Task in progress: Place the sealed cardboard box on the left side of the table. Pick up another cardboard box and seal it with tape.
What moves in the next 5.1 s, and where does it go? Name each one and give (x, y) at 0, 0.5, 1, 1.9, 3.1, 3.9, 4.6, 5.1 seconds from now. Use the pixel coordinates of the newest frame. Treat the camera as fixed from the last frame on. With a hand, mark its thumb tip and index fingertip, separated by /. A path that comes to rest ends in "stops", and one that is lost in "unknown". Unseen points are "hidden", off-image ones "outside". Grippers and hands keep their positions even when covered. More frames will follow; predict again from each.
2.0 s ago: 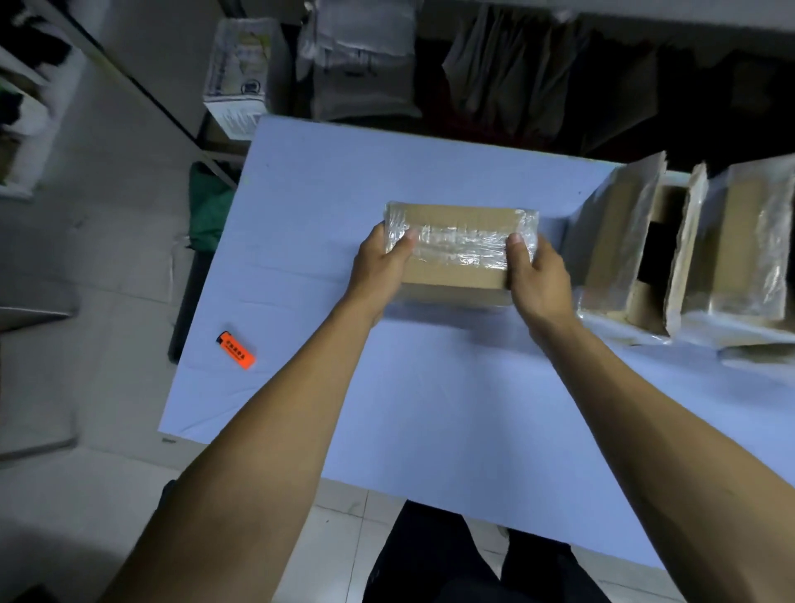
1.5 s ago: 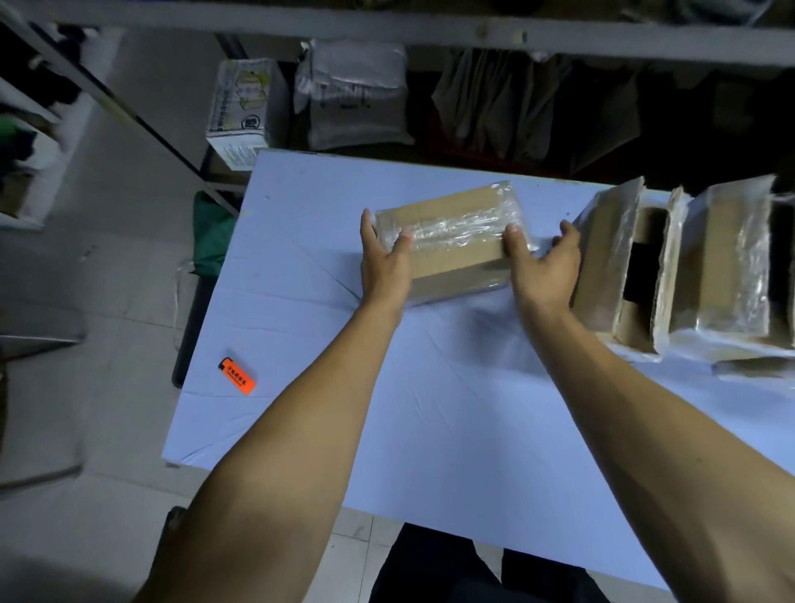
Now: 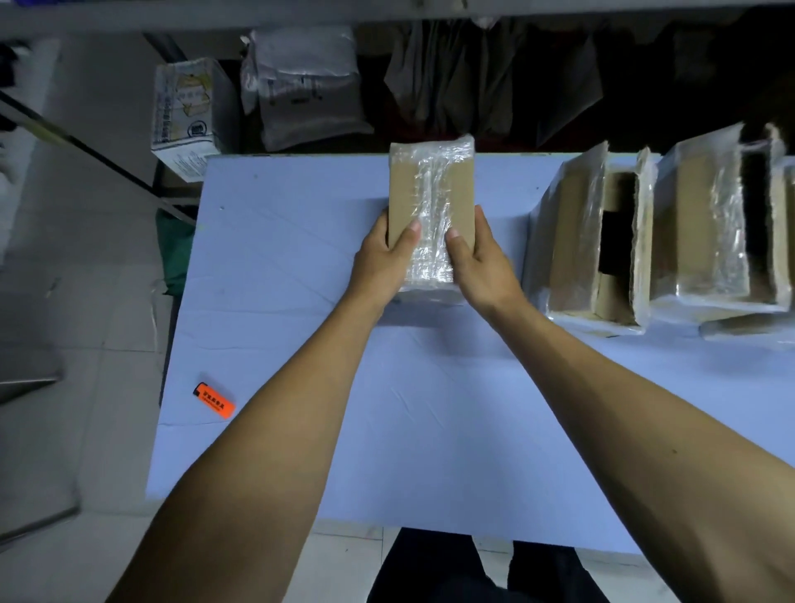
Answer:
small taped cardboard box: (591, 241) (599, 241) (583, 261) (572, 306) (750, 457) outside outside outside
left hand: (419, 221)/(410, 208) (605, 276)/(551, 216) (566, 303)/(552, 271) (599, 341)/(568, 299) (720, 430)/(668, 345) outside/(781, 387) outside/(754, 389) outside/(780, 413)
right hand: (452, 230)/(475, 203) (546, 349)/(537, 339) (652, 382)/(634, 366) (606, 326)/(608, 303) outside outside outside outside

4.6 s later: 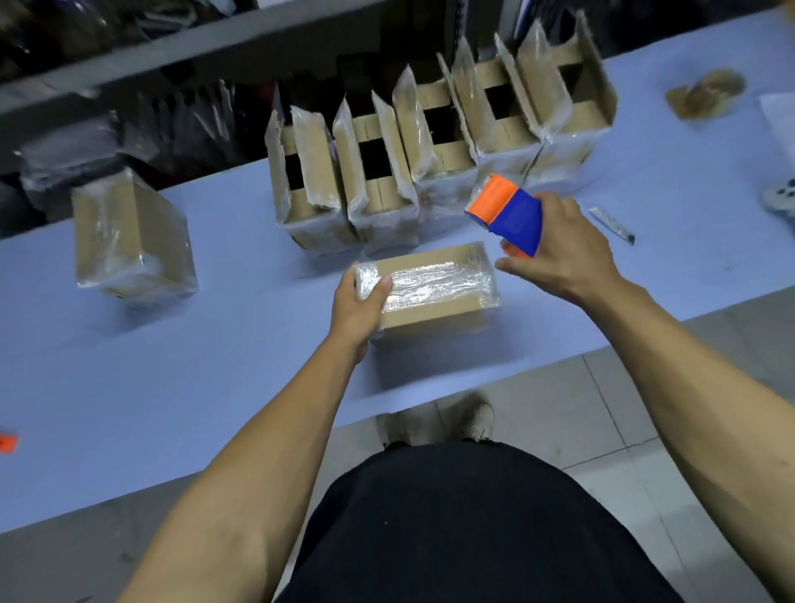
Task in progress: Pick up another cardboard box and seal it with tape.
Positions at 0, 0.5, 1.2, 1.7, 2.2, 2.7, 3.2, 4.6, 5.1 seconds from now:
small taped cardboard box: (429, 290) (421, 312) (421, 312) (426, 303) (426, 302) (427, 303) (421, 299) (445, 285) (448, 285)
orange and blue tape dispenser: (512, 216) (421, 264) (411, 267) (433, 264) (436, 264) (441, 264) (436, 264) (522, 283) (532, 289)
left hand: (386, 276)/(356, 270) (327, 272)/(329, 272) (354, 276)/(370, 283) (360, 312)/(372, 314) (366, 317)/(369, 324) (368, 307)/(372, 324) (350, 283)/(369, 297) (484, 253)/(466, 239) (482, 255)/(471, 249)
right hand: (503, 254)/(526, 224) (421, 290)/(422, 259) (411, 295)/(412, 261) (435, 289)/(422, 253) (432, 288)/(419, 253) (432, 290)/(418, 252) (434, 286)/(422, 256) (557, 295)/(545, 255) (572, 297)/(556, 256)

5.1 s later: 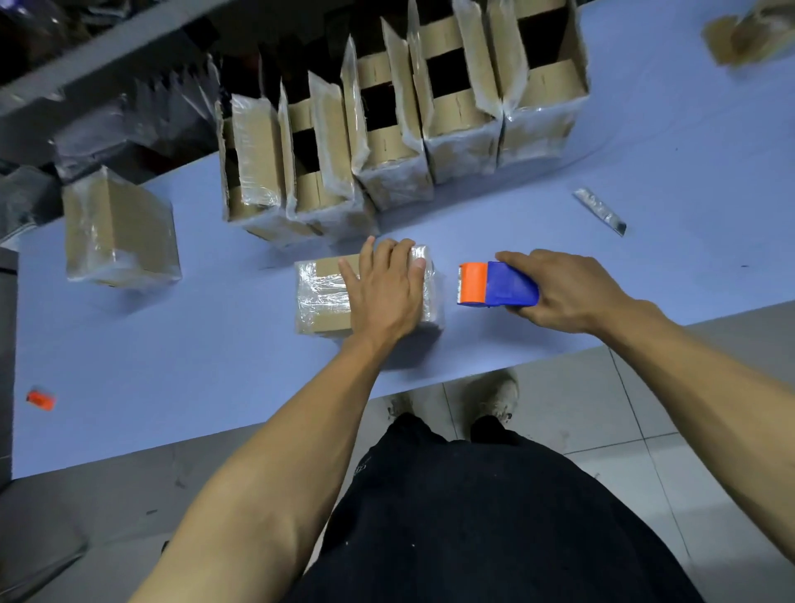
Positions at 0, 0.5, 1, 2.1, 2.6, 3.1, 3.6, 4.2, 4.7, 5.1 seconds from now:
small taped cardboard box: (366, 293) (359, 292) (401, 343) (402, 344) (402, 344) (398, 338) (402, 339) (399, 350) (375, 337) (340, 320)
orange and blue tape dispenser: (499, 283) (464, 281) (455, 230) (425, 236) (470, 267) (477, 272) (490, 272) (475, 267) (465, 276) (465, 276)
left hand: (411, 258)/(409, 248) (416, 258)/(412, 245) (386, 265)/(392, 271) (353, 215)/(359, 227) (374, 266)/(379, 276) (416, 257)/(408, 273) (420, 258)/(412, 266) (383, 276)/(364, 272) (355, 265)/(354, 262) (330, 266)/(323, 278)
right hand: (512, 305)/(501, 257) (468, 287)/(462, 269) (465, 259)/(472, 220) (442, 268)/(437, 206) (477, 293)/(479, 242) (482, 300)/(486, 251) (506, 289)/(499, 262) (475, 287)/(470, 258) (399, 255)/(387, 252) (361, 252)/(374, 270)

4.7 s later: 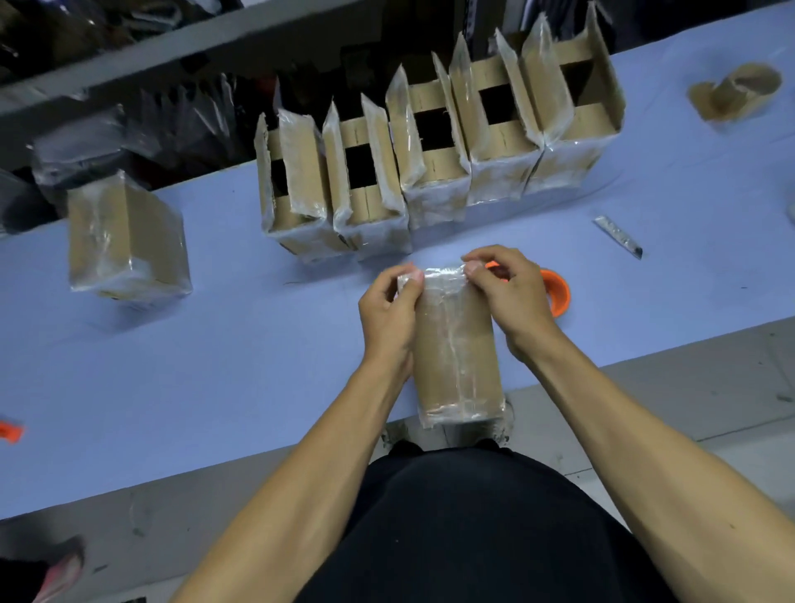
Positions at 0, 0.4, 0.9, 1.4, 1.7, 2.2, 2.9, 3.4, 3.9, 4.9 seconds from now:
small taped cardboard box: (455, 346) (429, 327) (434, 325) (409, 329) (403, 312) (428, 341) (429, 360) (432, 365) (432, 365) (427, 361)
orange and blue tape dispenser: (537, 288) (537, 288) (537, 288) (537, 288) (537, 288) (537, 288) (496, 261) (476, 216) (456, 234) (494, 282)
left hand: (419, 277)/(420, 273) (400, 276)/(399, 286) (393, 253)/(401, 253) (371, 285)/(354, 265) (352, 304)/(330, 295) (416, 338)/(400, 336) (414, 290)/(412, 282) (430, 202)/(435, 213) (410, 231)/(415, 235) (383, 297)/(389, 321)
right hand: (468, 266)/(462, 263) (439, 261)/(453, 279) (438, 236)/(437, 228) (434, 299)/(431, 305) (455, 286)/(472, 279) (447, 272)/(451, 274) (524, 288)/(516, 264) (469, 249)/(492, 212) (460, 268)/(466, 222) (506, 309)/(512, 278)

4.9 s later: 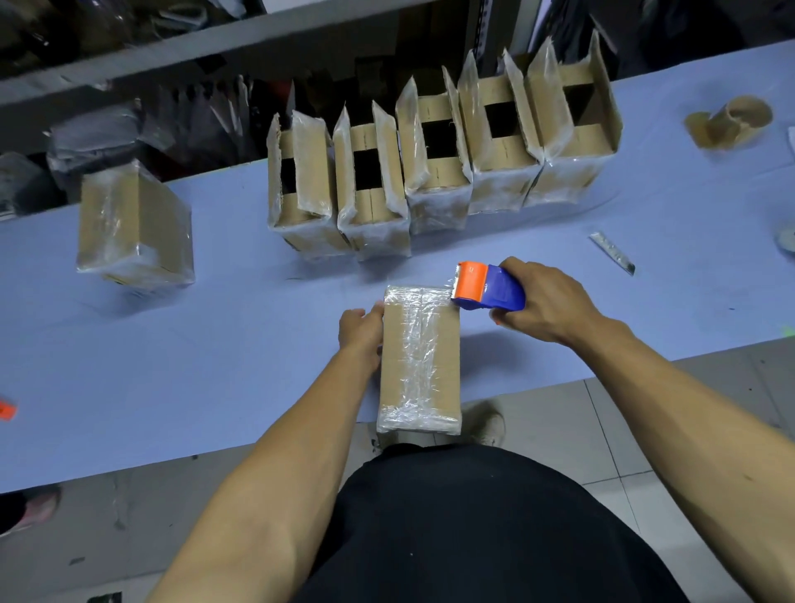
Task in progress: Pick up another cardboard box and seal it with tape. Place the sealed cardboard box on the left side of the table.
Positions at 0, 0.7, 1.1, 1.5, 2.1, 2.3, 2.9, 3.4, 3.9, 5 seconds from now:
small taped cardboard box: (420, 358) (427, 355) (427, 356) (426, 359) (391, 321) (388, 322) (387, 320) (385, 308) (270, 308) (213, 210)
orange and blue tape dispenser: (489, 287) (493, 296) (493, 282) (496, 290) (511, 296) stops
left hand: (381, 295)/(386, 319) (421, 281)/(421, 300) (425, 279)/(413, 289) (407, 292)/(394, 287) (359, 266)/(359, 262) (356, 272)/(354, 276) (321, 257)/(336, 255) (372, 321)/(359, 300) (248, 315)/(247, 299) (189, 196)/(182, 178)
right hand: (499, 314)/(507, 284) (518, 310)/(513, 283) (517, 302)/(515, 263) (498, 292)/(489, 272) (412, 255)/(410, 260) (401, 254)/(409, 274) (389, 235)/(389, 236) (405, 316)/(412, 290) (277, 306)/(286, 283) (224, 216)/(229, 200)

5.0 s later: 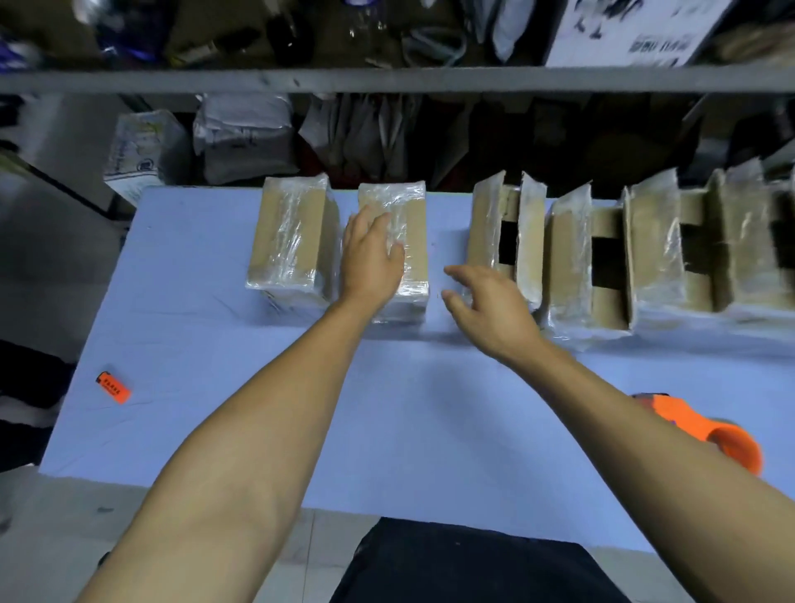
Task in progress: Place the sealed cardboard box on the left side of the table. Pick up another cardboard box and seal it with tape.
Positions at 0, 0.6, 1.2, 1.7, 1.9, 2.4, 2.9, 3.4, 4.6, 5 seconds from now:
small taped cardboard box: (507, 242) (511, 251) (485, 325) (472, 354) (452, 387) (520, 393) (592, 414) (604, 417) (642, 469) (642, 469)
orange and blue tape dispenser: (702, 431) (702, 431) (702, 431) (702, 431) (702, 431) (702, 431) (695, 426) (719, 361) (627, 380) (627, 381)
left hand: (395, 243)/(387, 218) (491, 283)/(495, 239) (469, 337)/(459, 315) (460, 385)/(455, 343) (432, 416)/(438, 367) (488, 373)/(455, 332) (556, 394)/(522, 351) (565, 395)/(532, 355) (597, 390)/(610, 405) (584, 380)/(591, 389)
right hand: (447, 288)/(447, 265) (560, 325)/(549, 306) (507, 346)/(524, 315) (509, 341)/(537, 318) (495, 345)/(500, 349) (614, 393)/(603, 434) (704, 465)/(723, 423) (763, 425)/(792, 394) (665, 443)/(666, 387) (664, 445)/(662, 393)

